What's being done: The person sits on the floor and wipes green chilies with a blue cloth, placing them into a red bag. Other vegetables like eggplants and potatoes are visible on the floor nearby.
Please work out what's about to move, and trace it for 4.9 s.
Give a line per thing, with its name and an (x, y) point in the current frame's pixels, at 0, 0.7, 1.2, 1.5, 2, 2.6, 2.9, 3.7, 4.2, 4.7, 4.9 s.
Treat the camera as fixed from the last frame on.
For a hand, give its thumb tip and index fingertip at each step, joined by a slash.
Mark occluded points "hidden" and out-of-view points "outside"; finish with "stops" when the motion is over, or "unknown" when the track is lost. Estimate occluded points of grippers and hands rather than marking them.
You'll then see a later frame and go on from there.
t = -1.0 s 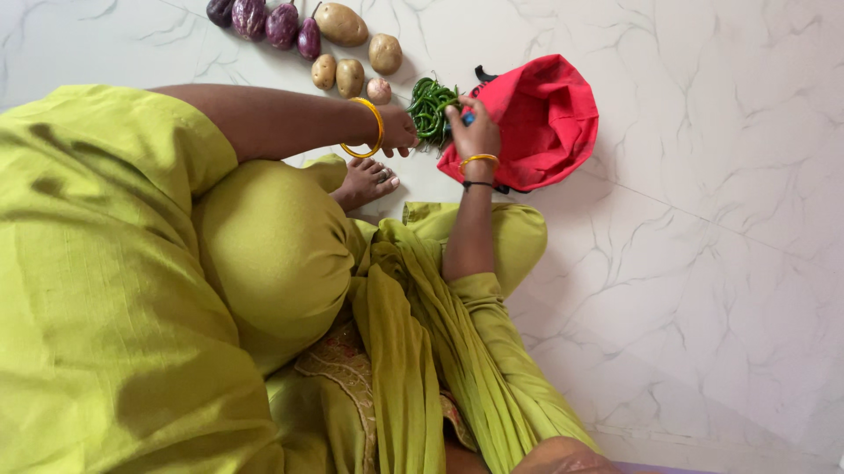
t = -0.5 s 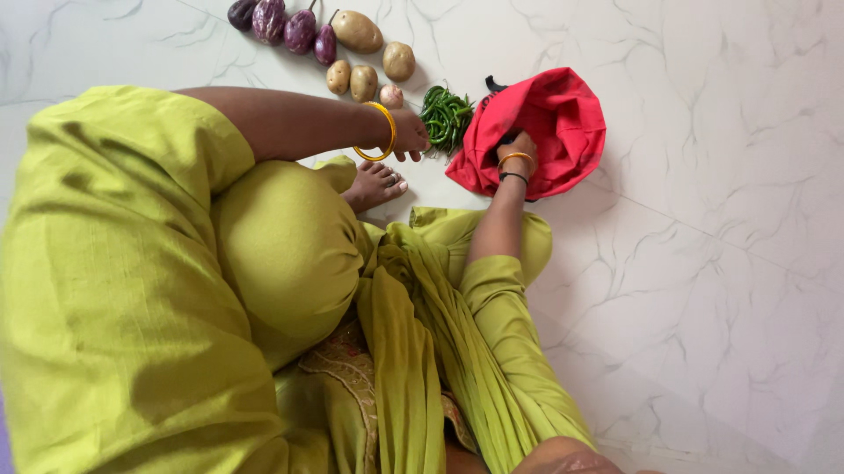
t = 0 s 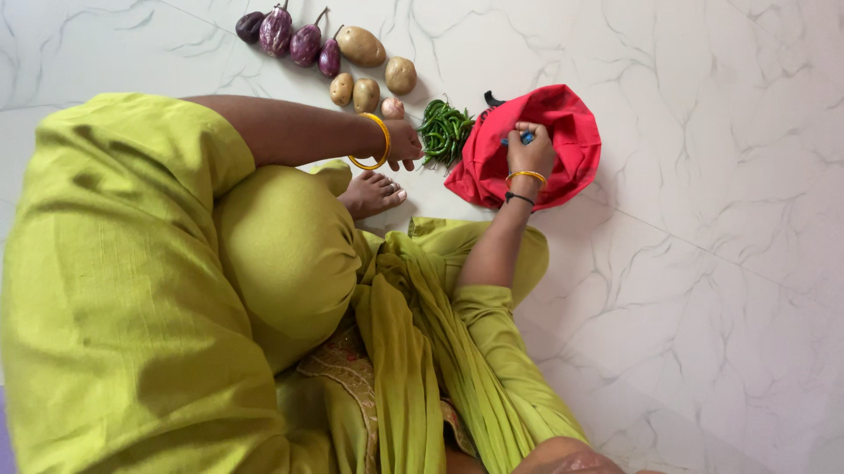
blue cloth: (524, 137) (455, 126) (452, 117) (460, 118) (438, 117) (432, 120) (456, 115) (437, 118) (436, 120) (417, 158) (429, 160)
left hand: (423, 153)/(419, 157) (427, 105)/(425, 110) (421, 106)/(432, 102) (420, 95)/(429, 89) (417, 105)/(424, 103) (412, 107)/(415, 110) (411, 115)/(422, 113) (421, 99)/(415, 102) (423, 96)/(416, 97) (416, 134)/(415, 129) (411, 148)/(417, 138)
right hand: (511, 131)/(519, 127) (435, 112)/(451, 87) (443, 103)/(451, 93) (454, 105)/(463, 93) (431, 110)/(435, 97) (423, 111)/(427, 98) (455, 103)/(460, 89) (429, 111)/(433, 97) (422, 112)/(433, 95) (428, 121)/(412, 115) (432, 120)/(420, 122)

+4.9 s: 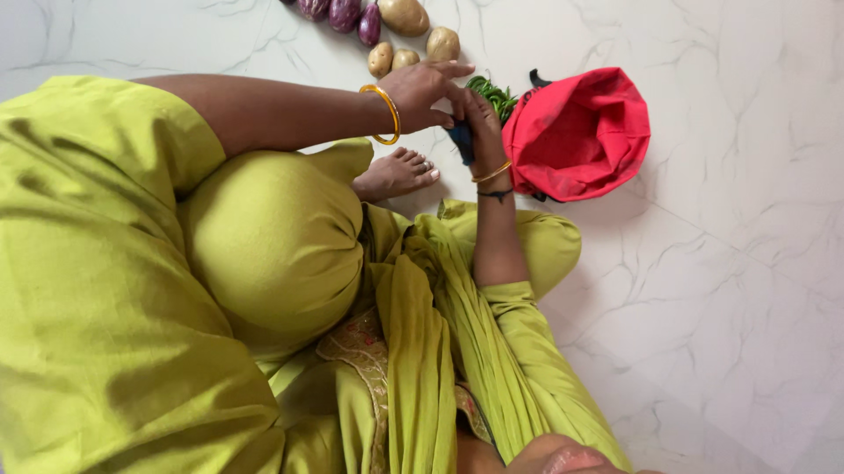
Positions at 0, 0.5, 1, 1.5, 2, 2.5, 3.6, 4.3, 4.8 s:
blue cloth: (462, 140) (527, 139) (519, 191) (518, 194) (525, 179) (559, 168) (440, 152) (444, 162) (444, 162)
bunch of green chilies: (493, 99) (493, 99) (493, 99) (493, 99) (493, 99) (493, 99) (493, 99) (493, 99) (646, 159)
left hand: (443, 126)/(451, 115) (418, 138)/(420, 120) (420, 119)/(428, 113) (378, 174)/(377, 157) (435, 182)/(405, 167) (435, 177)/(393, 166) (433, 197)/(424, 187) (407, 97)/(406, 87) (416, 114)/(418, 98)
right hand: (469, 96)/(456, 97) (526, 119)/(546, 105) (512, 184)/(522, 166) (509, 187)/(514, 165) (511, 171)/(517, 148) (545, 150)/(572, 135) (433, 148)/(437, 123) (479, 141)/(516, 152) (467, 122)/(510, 113)

